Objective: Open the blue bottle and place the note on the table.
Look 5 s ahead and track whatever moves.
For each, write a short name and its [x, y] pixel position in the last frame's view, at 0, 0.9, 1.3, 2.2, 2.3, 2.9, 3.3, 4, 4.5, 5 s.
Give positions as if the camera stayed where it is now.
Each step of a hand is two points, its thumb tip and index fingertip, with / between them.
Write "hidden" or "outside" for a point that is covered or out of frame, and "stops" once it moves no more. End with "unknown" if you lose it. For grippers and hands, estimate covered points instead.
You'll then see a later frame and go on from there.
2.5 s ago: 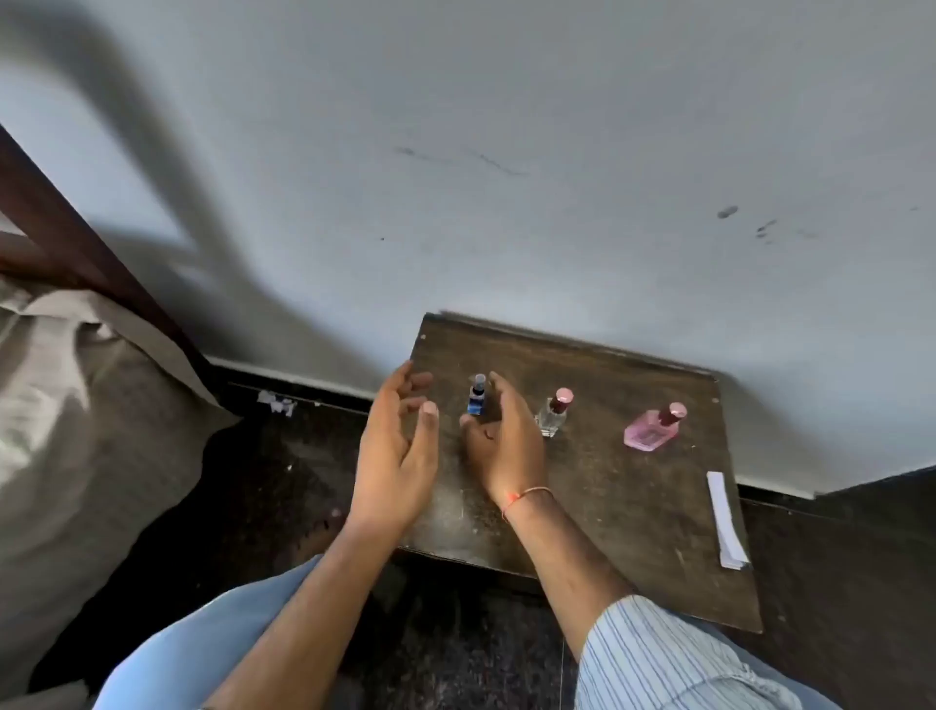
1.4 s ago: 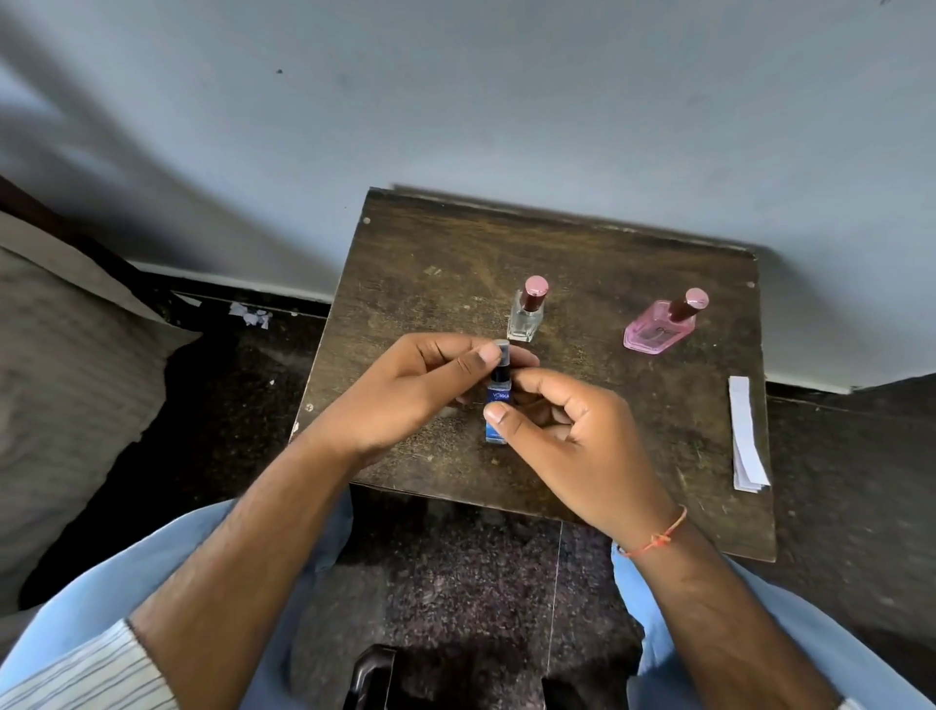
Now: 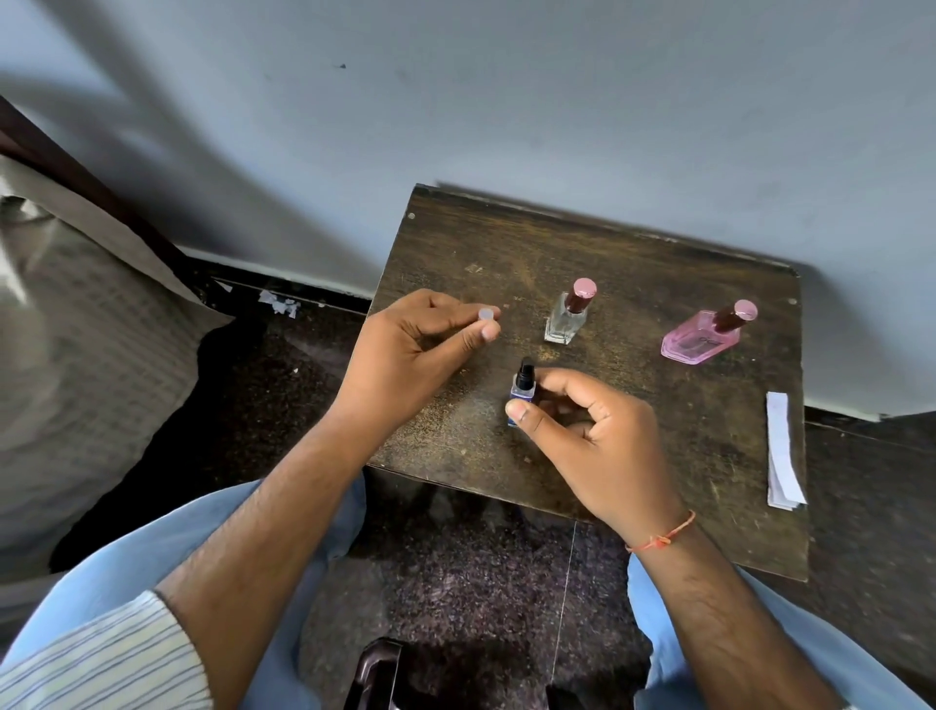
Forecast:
small blue spray bottle: [522, 392] [523, 408] stops
small clear bottle cap: [486, 315] [468, 334] [463, 335] [464, 335] [465, 335] [465, 335] hidden hidden hidden hidden
stack of white paper strips: [781, 451] [781, 451] [781, 451] [781, 451] [781, 451] [781, 451] [843, 469] [779, 457] [716, 381] [614, 355]
left hand: [486, 327]/[487, 310] [478, 344]/[469, 319] [478, 344]/[471, 317] [498, 316]/[485, 289] [502, 315]/[494, 293] [510, 315]/[509, 326] [515, 307]/[518, 330] [519, 313]/[519, 340] [561, 339]/[564, 338] [542, 351]/[555, 326]
right hand: [518, 409]/[521, 383] [523, 425]/[524, 402] [520, 428]/[522, 399] [571, 406]/[577, 368] [571, 389]/[588, 354] [680, 435]/[701, 429] [772, 448]/[804, 427] [693, 433]/[702, 413] [628, 377]/[627, 351] [589, 357]/[592, 336]

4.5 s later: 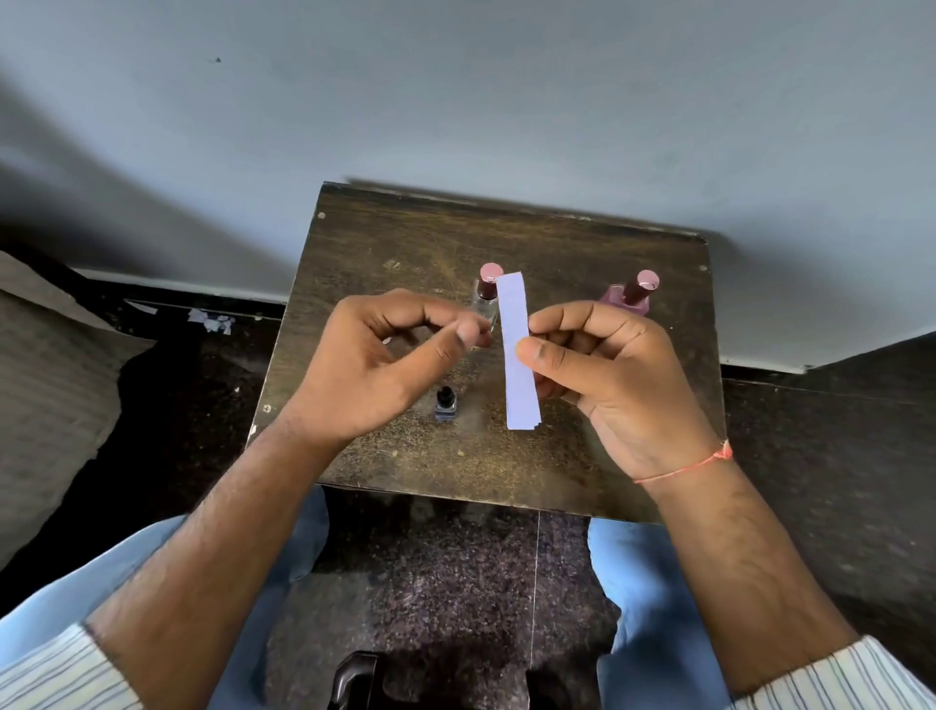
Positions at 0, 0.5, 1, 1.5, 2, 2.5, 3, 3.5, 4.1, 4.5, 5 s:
stack of white paper strips: [518, 351] [396, 332] [403, 328] [388, 325] [389, 316] [326, 298] [316, 308] [310, 310] [320, 310] [309, 309] [374, 331]
left hand: [467, 327]/[473, 325] [451, 341]/[464, 315] [454, 338]/[467, 310] [453, 333]/[469, 313] [468, 333]/[471, 297] [488, 352]/[492, 298] [481, 341]/[492, 300] [482, 343]/[496, 301] [469, 340]/[486, 304] [470, 344]/[487, 300] [474, 358]/[484, 313]
right hand: [532, 358]/[531, 332] [490, 342]/[490, 321] [494, 338]/[500, 309] [496, 338]/[490, 308] [494, 333]/[493, 300] [498, 327]/[491, 287] [505, 323]/[498, 283] [504, 324]/[497, 284] [505, 326]/[495, 283] [507, 326]/[498, 284] [512, 324]/[508, 301]

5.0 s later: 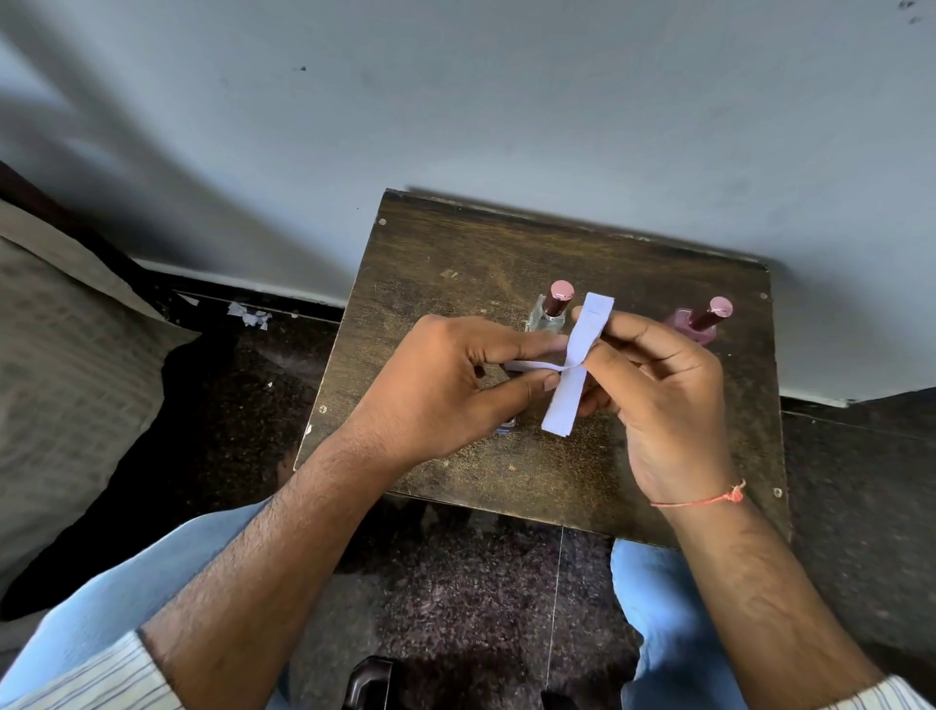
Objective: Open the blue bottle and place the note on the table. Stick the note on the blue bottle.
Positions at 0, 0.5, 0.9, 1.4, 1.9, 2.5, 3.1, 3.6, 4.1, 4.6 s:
stack of white paper strips: [575, 365] [566, 394] [577, 410] [568, 425] [565, 432] [567, 428] [604, 450] [723, 425] [730, 409] [730, 409]
single white paper strip: [532, 366] [544, 393] [543, 357] [541, 316] [537, 319] [532, 315] [462, 267] [463, 253] [476, 289] [474, 273]
left hand: [543, 375]/[557, 331] [552, 393]/[558, 322] [549, 391]/[554, 353] [545, 365]/[541, 359] [542, 353]/[527, 367] [541, 349]/[532, 371] [472, 288]/[464, 302] [483, 287]/[439, 239] [460, 282]/[467, 257] [473, 284]/[476, 270]
right hand: [584, 344]/[584, 321] [553, 367]/[553, 376] [565, 383]/[569, 397] [558, 377]/[561, 406] [555, 380]/[556, 407] [558, 372]/[556, 398] [585, 409]/[590, 431] [719, 390]/[720, 404] [726, 347]/[745, 364] [520, 444]/[530, 388]

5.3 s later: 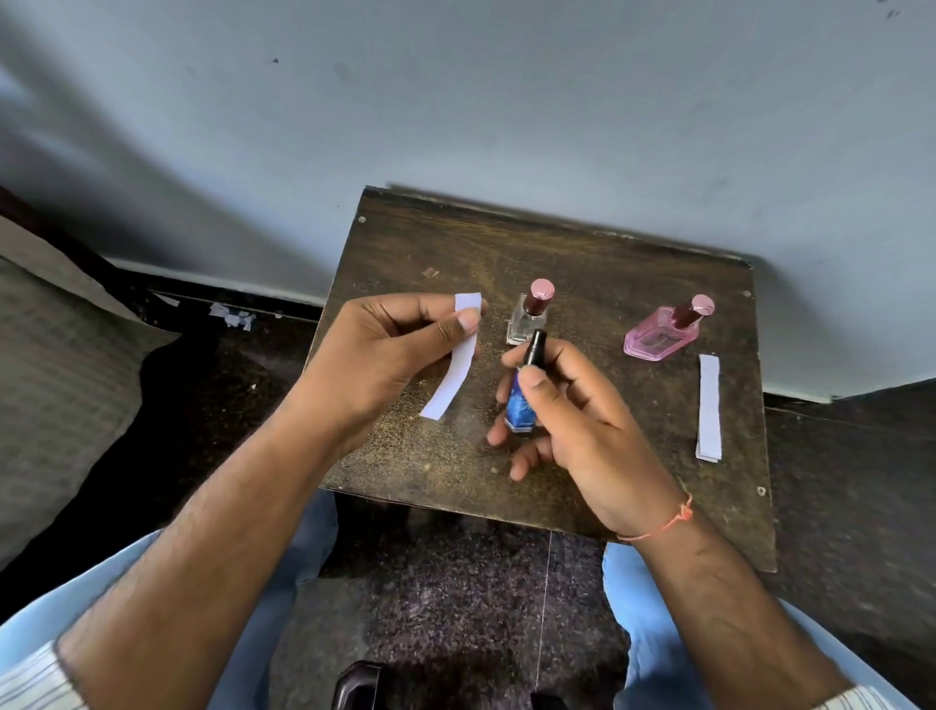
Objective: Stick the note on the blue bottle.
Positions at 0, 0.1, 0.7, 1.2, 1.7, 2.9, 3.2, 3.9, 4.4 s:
small blue spray bottle: [524, 392] [535, 391] [583, 377] [582, 399] hidden hidden hidden hidden hidden
single white paper strip: [459, 359] [464, 371] [500, 423] [505, 387] [534, 402] [526, 398] stops
left hand: [467, 322]/[480, 322] [478, 338]/[490, 322] [517, 408]/[518, 382] [512, 376]/[505, 392] [539, 393]/[538, 407] [536, 385]/[536, 396] [534, 387]/[534, 399] [530, 394]/[538, 362] [529, 392]/[539, 353]
right hand: [521, 375]/[503, 370] [532, 371]/[509, 366] [529, 377]/[531, 384] [604, 321]/[558, 387] [590, 332]/[556, 330] [591, 335]/[579, 318] [601, 340]/[576, 320] [602, 334]/[577, 335] [598, 333]/[577, 338]

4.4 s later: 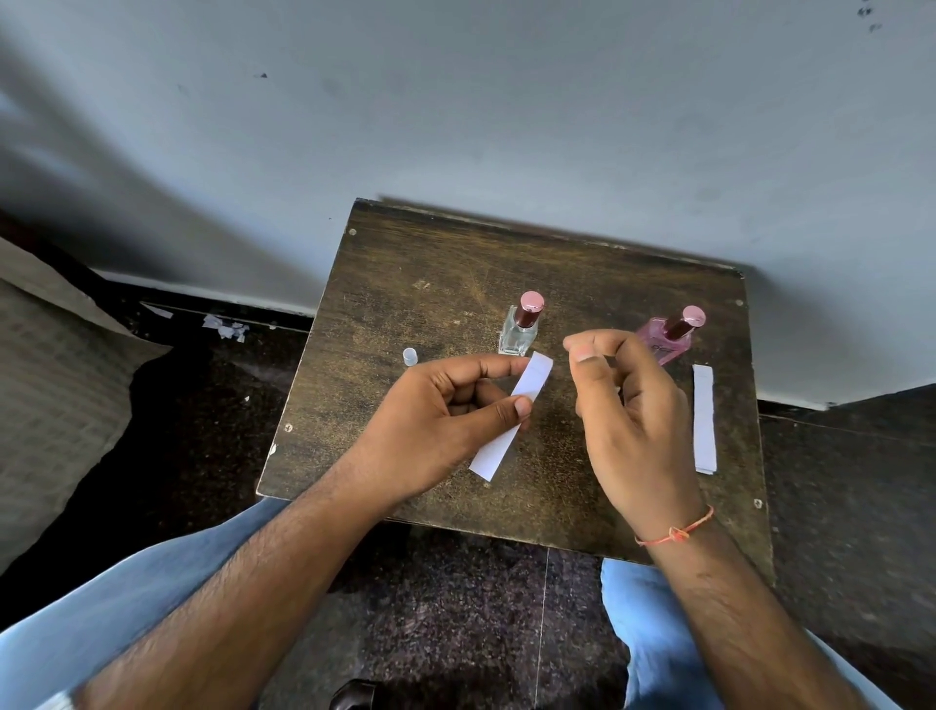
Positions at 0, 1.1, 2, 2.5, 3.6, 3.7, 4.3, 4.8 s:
small clear bottle cap: [409, 356] hidden hidden hidden [407, 354] [404, 353] [404, 347] [444, 344]
single white paper strip: [513, 416] [485, 384] [454, 393] [440, 383] [412, 397] stops
left hand: [520, 406]/[530, 366] [493, 372]/[499, 342] [458, 381]/[463, 351] [430, 354]/[437, 336] [409, 358]/[413, 337] [407, 356]/[411, 335] [405, 352]/[411, 332] [448, 353]/[445, 347]
right hand: [588, 346]/[567, 351] [561, 410]/[561, 387] [468, 423]/[485, 411] [444, 398]/[452, 364] [415, 405]/[419, 349] [414, 405]/[417, 346] [420, 416]/[426, 346] [460, 534]/[506, 530]

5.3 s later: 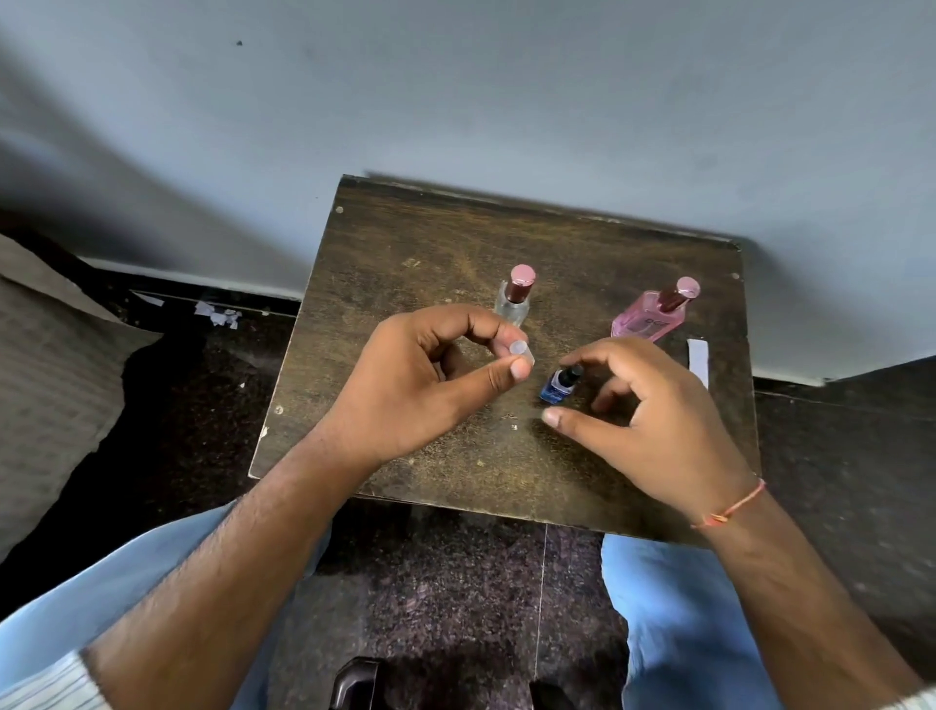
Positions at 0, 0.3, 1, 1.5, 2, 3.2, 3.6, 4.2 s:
small blue spray bottle: [559, 385] [545, 388] [516, 380] [512, 382] [508, 382] [414, 311] [404, 315] [403, 316]
small clear bottle cap: [521, 351] [516, 357] [495, 352] [494, 353] [491, 348] [423, 291] [404, 292] [405, 293]
left hand: [517, 368]/[515, 353] [510, 377]/[511, 352] [492, 373]/[494, 348] [492, 371]/[493, 353] [489, 365]/[492, 349] [401, 394]/[407, 343] stops
right hand: [551, 418]/[567, 371] [541, 408]/[549, 376] [519, 391]/[523, 362] [518, 392]/[519, 368] [509, 395]/[512, 373] [431, 323]/[442, 297] [422, 324]/[431, 296] [425, 327]/[432, 297]

